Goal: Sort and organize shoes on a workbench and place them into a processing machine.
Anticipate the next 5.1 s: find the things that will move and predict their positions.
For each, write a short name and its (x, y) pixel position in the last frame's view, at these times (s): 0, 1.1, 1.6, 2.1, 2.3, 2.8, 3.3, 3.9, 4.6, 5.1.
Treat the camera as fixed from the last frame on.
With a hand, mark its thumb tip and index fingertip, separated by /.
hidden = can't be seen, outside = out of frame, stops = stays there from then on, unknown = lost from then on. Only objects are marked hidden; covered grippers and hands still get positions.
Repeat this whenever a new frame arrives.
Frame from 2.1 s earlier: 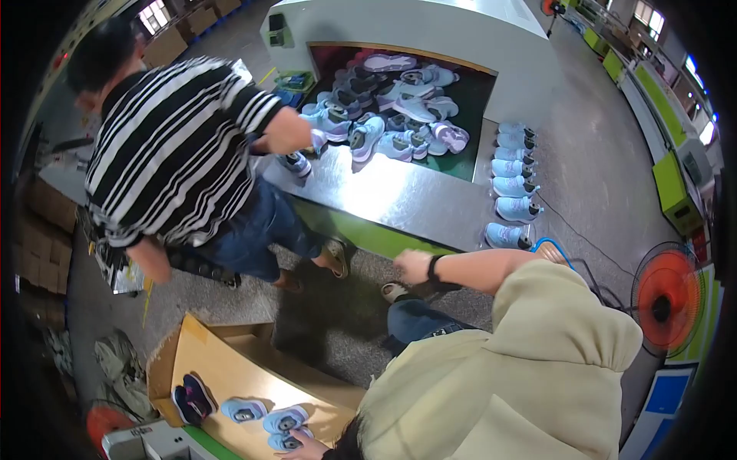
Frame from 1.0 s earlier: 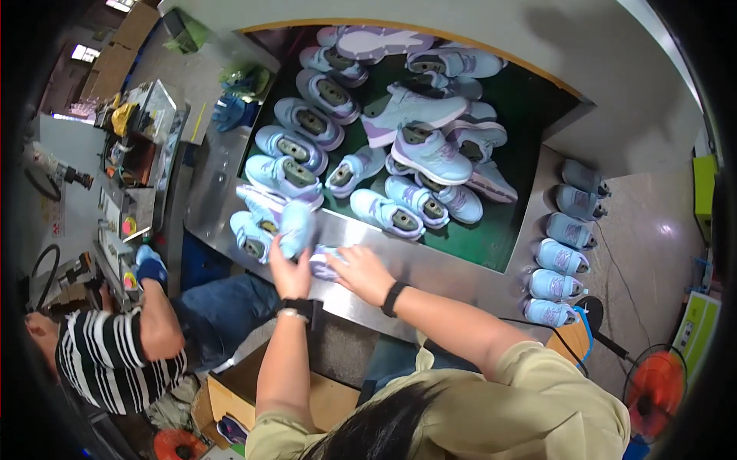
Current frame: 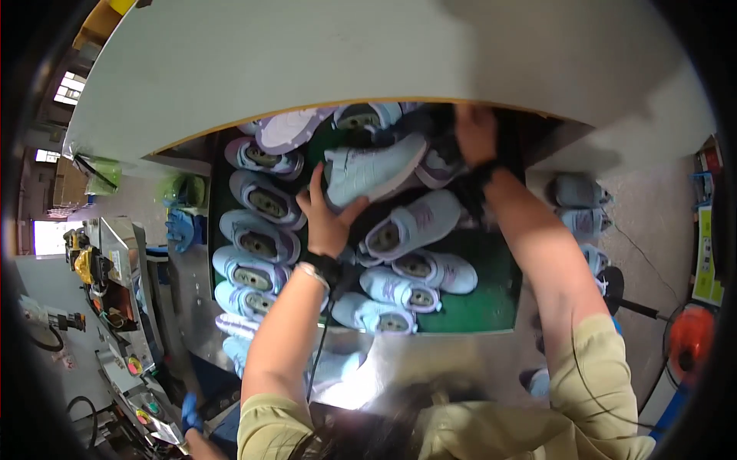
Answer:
small light blue sneaker: (274, 360) (274, 360) (281, 376) (288, 381) stops
light blue sneaker with purple sole: (411, 224) (371, 352) (348, 328) stops
large light blue sneaker with purple sole: (371, 172) (369, 215) (369, 215) (369, 215) (369, 215) (369, 215) (369, 215) (492, 194) (503, 187) (503, 243)
light blue sneaker: hidden (493, 248) (476, 274) (453, 304) (395, 300) (378, 309) (360, 296) stops
light blue sneaker: (234, 327) (234, 327) (234, 327) (239, 329) (225, 340) (277, 349) hidden hidden hidden hidden
large light blue sneaker: (245, 300) (245, 300) (245, 300) (245, 300) (245, 300) (245, 300) (245, 300) (245, 300) (256, 309) (211, 296)
left hand: (365, 207)/(316, 168) (353, 380)/(344, 360) (295, 390)/(278, 379) (256, 326)/(246, 338) (247, 342)/(222, 347) (291, 346)/(250, 351) (403, 393)/(363, 387) (296, 281)/(259, 272) (252, 305)/(241, 306) (197, 306)/(196, 297)
right hand: (452, 96)/(448, 93) (506, 274)/(510, 241) (491, 205)/(469, 183) (470, 344)/(466, 308) (408, 337)/(410, 291) (394, 343)/(389, 285) (390, 237)/(363, 210) (504, 219)/(515, 191) (514, 222)/(527, 190) (519, 287)/(534, 243)

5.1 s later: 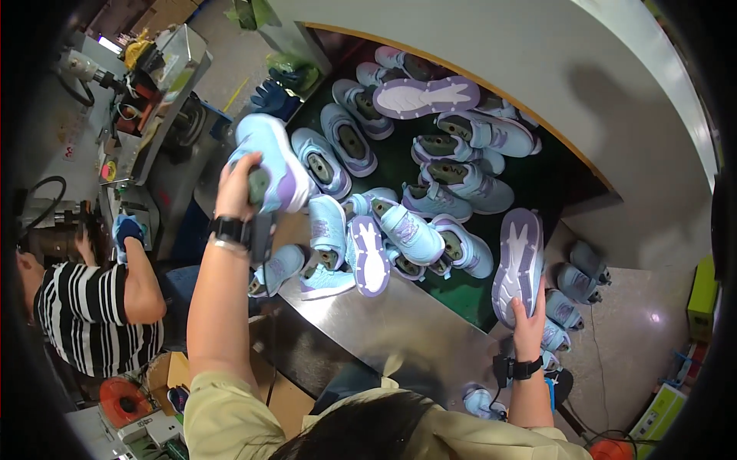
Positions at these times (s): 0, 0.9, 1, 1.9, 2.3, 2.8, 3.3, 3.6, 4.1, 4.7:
large light blue sneaker with purple sole: (518, 264) (459, 348) (465, 344) (543, 174) stops
large light blue sneaker: (271, 161) (352, 120) (352, 120) (352, 120) (352, 120) hidden hidden hidden hidden hidden
small light blue strap sneaker: (463, 245) (463, 245) (463, 245) (447, 241) (461, 312) (367, 394) (364, 394) outside outside outside
left hand: (258, 157)/(255, 154) (441, 349)/(460, 351) (452, 345)/(469, 346) (402, 371)/(406, 351) (362, 399)/(365, 381) outside/(323, 456) (341, 450)/(342, 435) (312, 451)/(316, 438) (303, 454)/(304, 439) outside
right hand: (517, 301)/(540, 277) (501, 340)/(492, 320) (509, 331)/(504, 308) (459, 256)/(479, 215) (474, 306)/(489, 281) (404, 378)/(385, 362) (391, 393)/(387, 374) (334, 459)/(315, 441) (323, 459)/(299, 453) outside

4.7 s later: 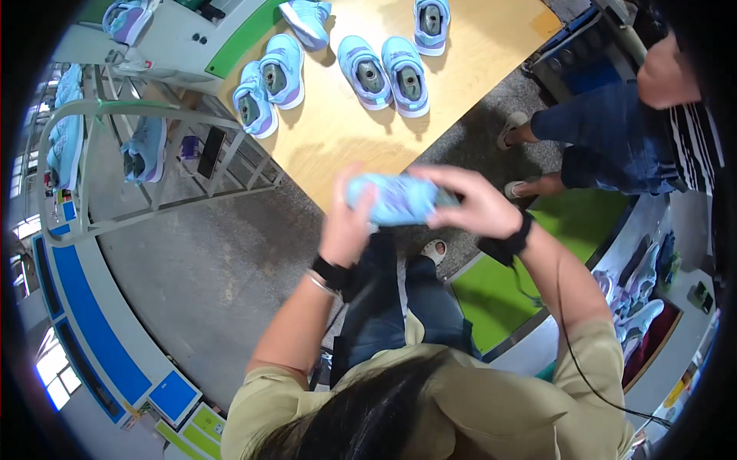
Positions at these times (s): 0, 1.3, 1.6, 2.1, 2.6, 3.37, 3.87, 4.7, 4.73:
small light blue strap sneaker: (397, 199) (356, 160) (356, 161) (329, 142) (304, 116) stops
light blue strap sneaker: (364, 71) (364, 71) (364, 71) (364, 71) (361, 65) (364, 92) hidden hidden hidden
light blue strap sneaker: (306, 21) (306, 21) (306, 21) (306, 21) (306, 21) (306, 14) (312, 14) (322, 13) (333, 10)
light blue strap sneaker: (432, 23) (432, 23) (432, 23) (432, 23) (432, 23) (413, 29) (489, 89) (495, 102) (496, 93)
left hand: (369, 183)/(363, 167) (334, 161)/(325, 142) (345, 148)/(337, 138) (347, 164)/(317, 135) (365, 100)/(318, 73) (318, 37)/(295, 25) (295, 6)/(296, 9) (360, 69)/(368, 48) (361, 65)/(366, 40)
right hand: (431, 210)/(414, 165) (389, 151)/(386, 132) (375, 154)/(374, 143) (354, 161)/(348, 163) (395, 101)/(418, 65) (427, 62)/(428, 33) (471, 114)/(503, 89) (475, 150)/(505, 117) (486, 143)/(513, 112)

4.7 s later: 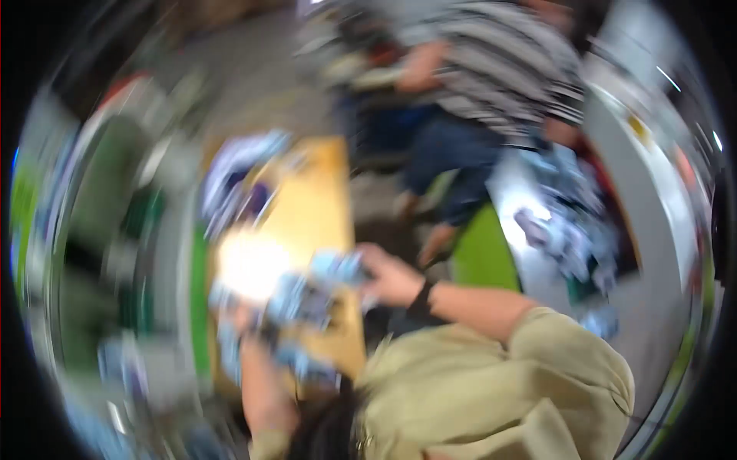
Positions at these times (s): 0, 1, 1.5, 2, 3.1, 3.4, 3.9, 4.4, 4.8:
light blue strap sneaker: (225, 299) (231, 327) stops
light blue strap sneaker: (339, 268) (233, 301) stops
light blue sneaker with purple sole: (206, 224) (206, 224) (206, 224) (253, 141) (298, 272) stops
light blue sneaker with yellow last: (257, 177) (257, 177) (257, 177) (257, 177) (297, 244) stops
navy and pink sneaker: (244, 220) (244, 220) (244, 220) (244, 220) (252, 256) (252, 255) (221, 250) (249, 249) (110, 238)
navy and pink sneaker: (223, 195) (223, 195) (223, 195) (223, 195) (223, 195) (225, 196) (217, 211) (114, 322) (106, 330)
left hand: (273, 312)/(256, 295) (317, 332)/(282, 331) (322, 331)/(286, 327) (270, 220)/(253, 211) (262, 270)/(254, 275) (254, 279)/(249, 281) (231, 268)/(190, 255) (129, 311)/(105, 332) (142, 324)/(122, 343)
right hand: (363, 289)/(354, 262) (322, 308)/(309, 289) (299, 247)/(288, 225) (296, 179)/(310, 149) (311, 240)/(301, 225) (233, 187)/(225, 175) (205, 191)/(207, 182) (262, 270)/(249, 239) (127, 247)/(111, 214)

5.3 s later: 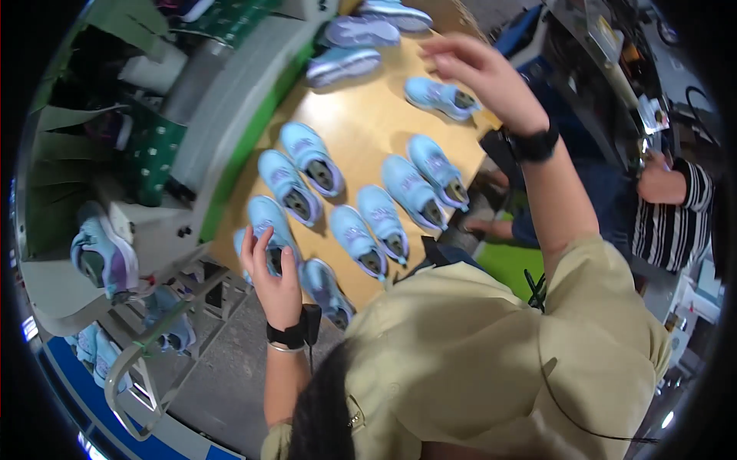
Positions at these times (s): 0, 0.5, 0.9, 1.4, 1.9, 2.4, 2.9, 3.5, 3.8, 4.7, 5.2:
light blue strap sneaker: (288, 186) (288, 186) (288, 186) (288, 186) (288, 186) (288, 186) (292, 175) (164, 152) (158, 151) (123, 121) (123, 121)
light blue strap sneaker: (311, 159) (311, 159) (311, 159) (311, 159) (311, 159) (311, 159) (315, 148) (384, 147) (267, 16) hidden hidden
light blue sneaker with purple sole: (413, 192) (413, 192) (408, 185) (408, 180) (391, 183) (112, 147) (105, 135) (105, 135) (105, 135) hidden hidden
light blue sneaker with yellow last: (438, 170) (445, 176) (440, 176) (441, 172) (433, 150) outside outside (175, 2) (175, 2) hidden hidden
small light blue strap sneaker: (440, 98) (440, 98) (440, 98) (440, 98) (440, 98) (440, 98) (440, 98) (440, 98) (440, 98) (440, 98) (409, 152)
left hand: (286, 251)/(271, 231) (395, 267)/(397, 257) (444, 220)/(415, 191) (438, 203)/(408, 180) (400, 194)/(362, 162) (133, 149)/(91, 161) (312, 196)/(275, 176) (178, 164)/(129, 166) (154, 155)/(115, 162) (384, 249)/(363, 219) (413, 255)/(396, 224)
right hand: (440, 64)/(425, 48) (448, 198)/(455, 166) (438, 201)/(456, 166) (441, 198)/(457, 164) (445, 159)/(454, 127) outside (321, 180)/(320, 134) (397, 165)/(405, 124) (300, 51)/outside (449, 116)/(454, 87) (412, 168)/(424, 142)

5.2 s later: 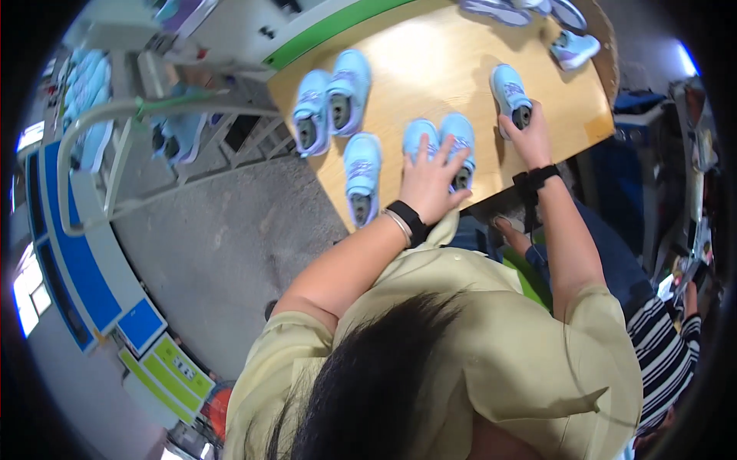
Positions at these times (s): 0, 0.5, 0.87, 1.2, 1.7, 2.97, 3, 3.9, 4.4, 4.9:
light blue sneaker with purple heel: (312, 112) (312, 112) (309, 100) (302, 4) hidden hidden hidden hidden hidden hidden
light blue sneaker with purple heel: (348, 91) (348, 91) (347, 82) outside outside hidden hidden hidden hidden hidden
small light blue strap sneaker: (511, 98) (477, 100) (473, 91) stops
light blue strap sneaker: hidden hidden hidden hidden hidden (370, 84) (366, 87) (332, 112) (326, 97) (322, 94)
light blue strap sneaker: hidden hidden hidden hidden hidden (483, 91) (480, 90) (372, 97) stops
light blue strap sneaker: hidden hidden hidden hidden hidden (438, 58) (438, 58) (438, 58) (441, 52) (480, 94)
left hand: (465, 192)/(467, 151) (386, 214)/(348, 181) (320, 138)/(293, 104) (318, 47)/(284, 15) outside (385, 141)/(382, 109) (381, 151)/(377, 119) (345, 129)/(313, 93) (324, 103)/(315, 78) (348, 119)/(336, 89)
right hand: (503, 117)/(523, 104) (475, 119)/(498, 101) (337, 123)/(365, 74) (440, 12)/outside outside (500, 81)/(511, 59) (501, 89)/(513, 71) (432, 120)/(434, 80) (448, 75)/(454, 44) (492, 125)/(502, 94)

